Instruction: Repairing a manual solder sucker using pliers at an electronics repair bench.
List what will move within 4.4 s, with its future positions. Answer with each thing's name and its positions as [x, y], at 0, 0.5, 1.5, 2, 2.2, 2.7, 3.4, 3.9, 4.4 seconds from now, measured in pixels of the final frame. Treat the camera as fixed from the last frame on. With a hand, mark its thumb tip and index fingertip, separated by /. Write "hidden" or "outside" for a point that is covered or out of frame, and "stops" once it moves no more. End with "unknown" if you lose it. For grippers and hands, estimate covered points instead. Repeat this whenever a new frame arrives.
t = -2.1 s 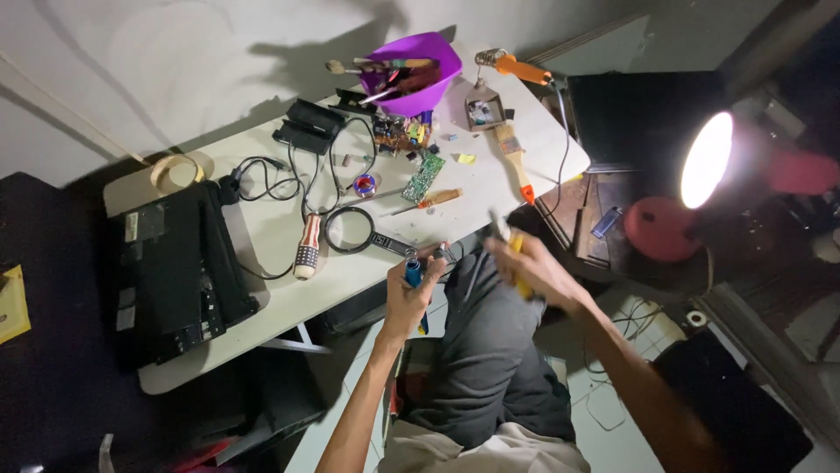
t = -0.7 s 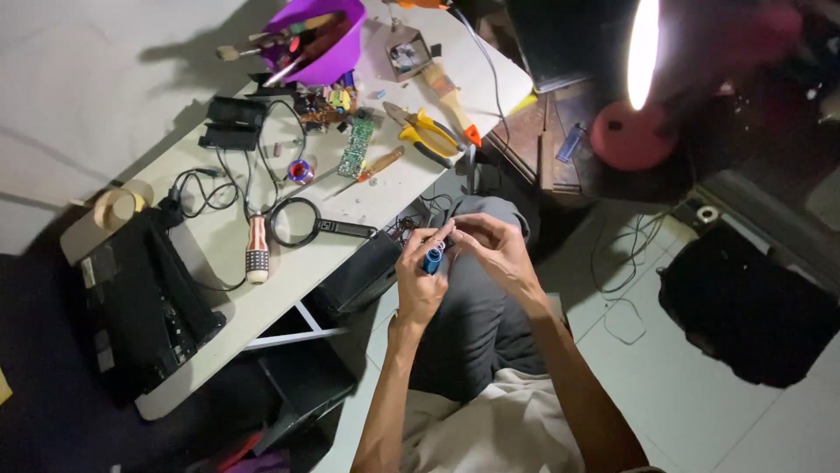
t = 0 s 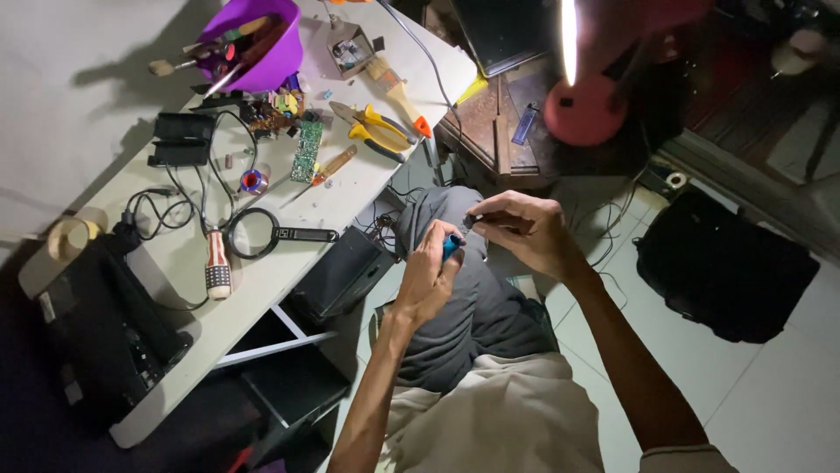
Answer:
blue solder sucker: [446, 250] [430, 202] [401, 144] [406, 145] [404, 147] [400, 146] [394, 143] [386, 141] [383, 140]
small dark solder sucker nozzle: [469, 221] [460, 167] [447, 105] [449, 107] [448, 106] [448, 103] [445, 100] [439, 107] [437, 102]
left hand: [460, 252]/[461, 244] [456, 190]/[456, 179] [440, 132]/[440, 108] [442, 128]/[443, 108] [441, 131]/[442, 112] [439, 129]/[437, 115] [437, 129]/[431, 116] [431, 132]/[426, 113] [433, 127]/[428, 108]
right hand: [477, 228]/[471, 211] [467, 171]/[459, 155] [451, 100]/[447, 92] [451, 103]/[447, 93] [453, 105]/[450, 93] [448, 110]/[449, 88] [450, 106]/[446, 86] [444, 110]/[441, 92] [442, 107]/[436, 90]

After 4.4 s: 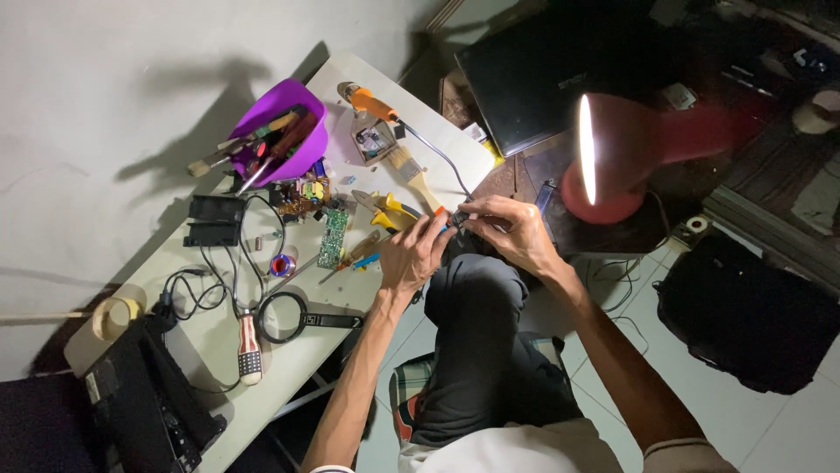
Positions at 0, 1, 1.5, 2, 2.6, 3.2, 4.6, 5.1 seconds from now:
right hand: [464, 222]/[459, 207] [457, 224]/[449, 211] [461, 221]/[453, 210] [455, 224]/[448, 213] [446, 223]/[443, 213] [448, 225]/[444, 216] [456, 232]/[447, 228] [456, 230]/[446, 214]

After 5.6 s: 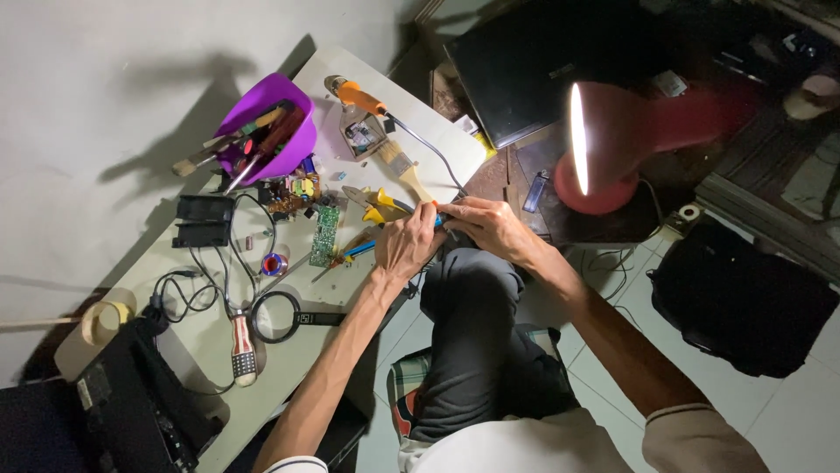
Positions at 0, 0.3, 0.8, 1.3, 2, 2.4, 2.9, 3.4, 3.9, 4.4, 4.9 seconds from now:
blue solder sucker: [396, 234] [398, 234] [394, 234] [395, 234] [393, 235] [396, 237] [393, 248] [382, 223] [370, 227] stops
small dark solder sucker nozzle: hidden hidden hidden hidden hidden hidden hidden [446, 228] [429, 246] stops
left hand: [448, 230]/[429, 215] [450, 232]/[429, 215] [435, 225]/[429, 216] [436, 222]/[430, 213] [451, 230]/[429, 219] [444, 239]/[436, 221] [435, 255]/[442, 200] [385, 240]/[362, 228] [363, 202]/[368, 233] [370, 204]/[370, 236] [371, 201]/[368, 234]
right hand: [448, 222]/[436, 208] [449, 224]/[436, 212] [452, 226]/[441, 217] [450, 232]/[435, 210] [450, 229]/[437, 211] [443, 228]/[437, 211] [444, 241]/[445, 224] [438, 233]/[441, 217] [415, 254]/[419, 230] [421, 261]/[427, 234] [418, 250]/[422, 239]

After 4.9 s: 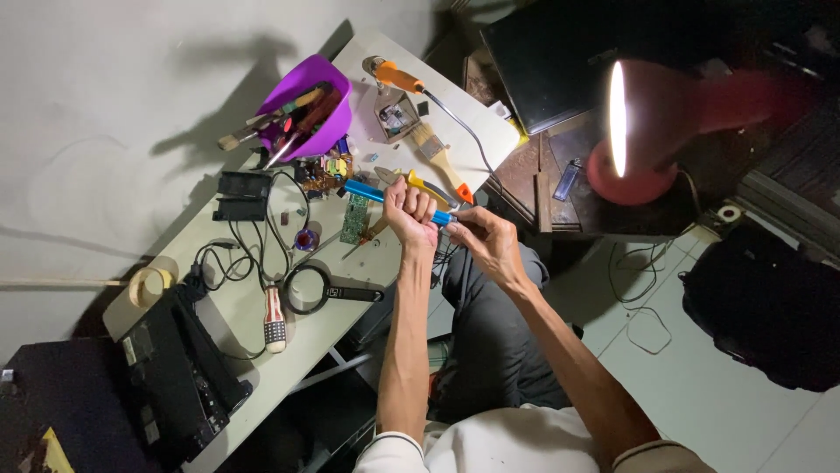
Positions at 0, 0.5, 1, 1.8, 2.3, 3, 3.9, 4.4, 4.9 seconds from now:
right hand: [446, 225]/[450, 215] [444, 225]/[445, 216] [448, 229]/[446, 219] [442, 232]/[444, 221] [450, 229]/[443, 215] [448, 237]/[445, 221] [451, 242]/[446, 228] [456, 244]/[450, 223] [453, 242]/[450, 234]

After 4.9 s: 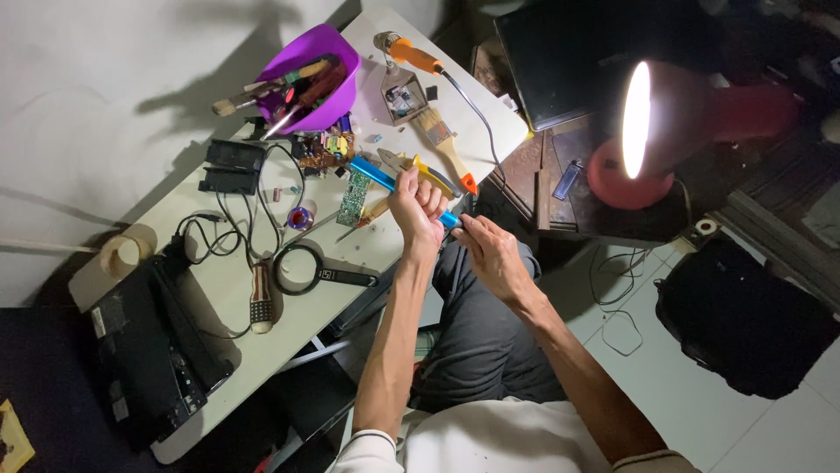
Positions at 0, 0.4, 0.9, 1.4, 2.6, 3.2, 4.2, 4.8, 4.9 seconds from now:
left hand: [414, 165]/[408, 197] [413, 168]/[407, 200] [413, 172]/[404, 205] [413, 175]/[404, 206] [420, 177]/[408, 209] [413, 178]/[403, 212] [419, 178]/[407, 210] [429, 180]/[412, 206] [430, 176]/[417, 199]
right hand: [458, 236]/[455, 227] [456, 235]/[453, 230] [456, 225]/[455, 248] [454, 242]/[456, 228] [459, 244]/[460, 230] [455, 244]/[459, 224] [457, 248]/[461, 228] [452, 256]/[454, 247] [449, 258]/[452, 252]

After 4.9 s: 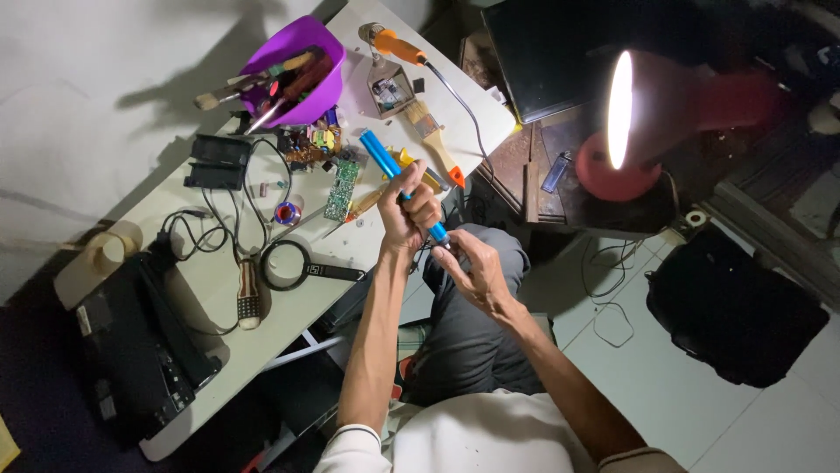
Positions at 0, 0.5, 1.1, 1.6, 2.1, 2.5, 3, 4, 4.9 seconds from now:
blue solder sucker: [406, 188] [405, 183] [409, 180] [404, 188] [407, 199] [392, 204] [394, 203] [405, 185] [398, 198]
small dark solder sucker nozzle: [446, 244] [429, 248] [438, 239] [440, 243] [443, 246] [445, 249] [443, 247] [440, 244] [451, 239]
left hand: [416, 168]/[403, 191] [415, 160]/[408, 192] [406, 147]/[427, 162] [412, 153]/[412, 195] [418, 169]/[411, 201] [391, 172]/[393, 202] [399, 172]/[397, 203] [415, 149]/[416, 193] [402, 162]/[397, 198]
right hand: [437, 250]/[439, 245] [418, 272]/[424, 260] [431, 241]/[421, 245] [438, 246]/[437, 243] [447, 246]/[439, 268] [432, 259]/[442, 243] [444, 246]/[441, 266] [435, 255]/[427, 253] [440, 252]/[450, 229]

